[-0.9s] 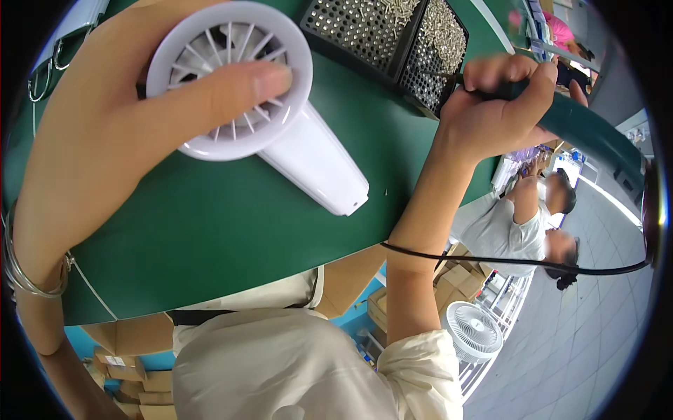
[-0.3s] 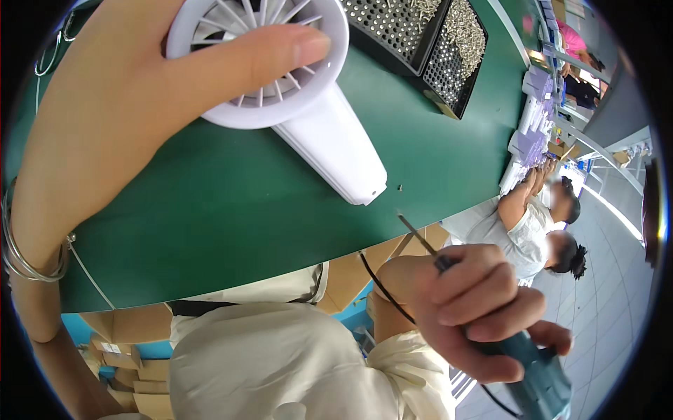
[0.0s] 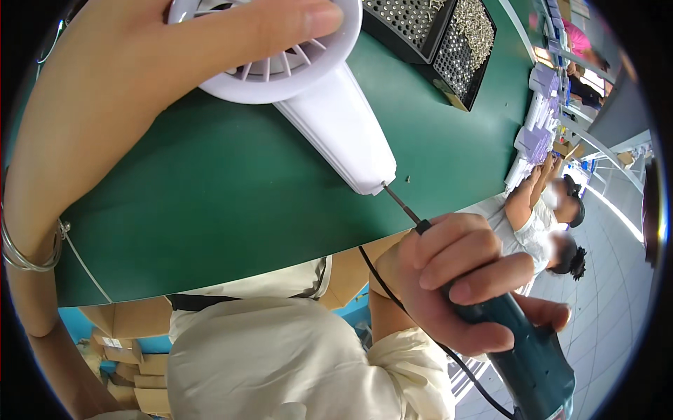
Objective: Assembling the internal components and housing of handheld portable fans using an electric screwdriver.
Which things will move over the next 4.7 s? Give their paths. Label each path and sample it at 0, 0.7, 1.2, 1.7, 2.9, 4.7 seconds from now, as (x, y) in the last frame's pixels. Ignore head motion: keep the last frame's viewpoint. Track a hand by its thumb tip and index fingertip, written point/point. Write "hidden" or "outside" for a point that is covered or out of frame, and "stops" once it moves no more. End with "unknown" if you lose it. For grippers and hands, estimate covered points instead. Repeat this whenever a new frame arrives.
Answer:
teal electric screwdriver: (505, 331) (519, 315) (509, 312) (557, 179) (532, 199) (624, 191)
purple and white handheld fan: (310, 82) (280, 71) hidden hidden hidden hidden
left hand: (278, 55)/(263, 17) (284, 23)/outside unknown
right hand: (500, 367)/(579, 324) (473, 294)/(444, 259) (511, 300)/(535, 278) (501, 282)/(425, 128) (528, 198)/(529, 173) (612, 126)/(594, 129)

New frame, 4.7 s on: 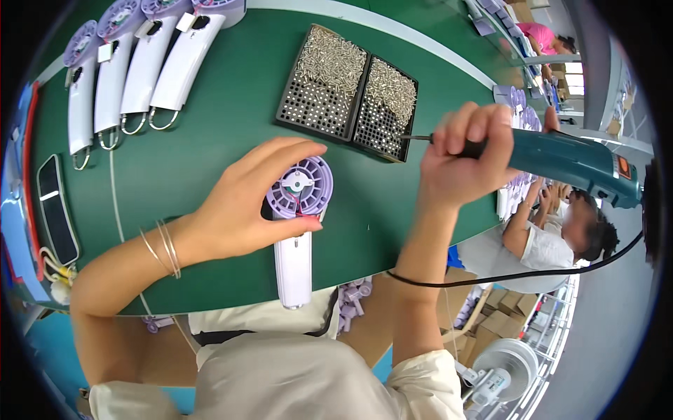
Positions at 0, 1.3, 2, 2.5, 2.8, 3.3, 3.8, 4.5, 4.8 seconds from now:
teal electric screwdriver: (547, 155) (475, 111) (496, 137) (454, 230) (463, 239) (434, 224) (436, 219) (436, 206) (428, 206)
purple and white handheld fan: (296, 223) (306, 206) (303, 209) (307, 208) (311, 207) (316, 164) (324, 186) stops
left hand: (306, 228)/(317, 150) (308, 222)/(324, 142) (308, 224)/(320, 144) (314, 223)/(323, 143) (313, 223)/(324, 145) (315, 222)/(334, 157) (316, 229)/(331, 199) (320, 227)/(338, 193) (325, 216)/(341, 187)
right hand: (506, 110)/(490, 125) (448, 81)/(435, 104) (490, 107)/(456, 128) (477, 262)/(465, 146) (488, 276)/(473, 165) (466, 266)/(426, 150) (476, 246)/(415, 174) (470, 229)/(413, 186) (461, 232)/(407, 185)

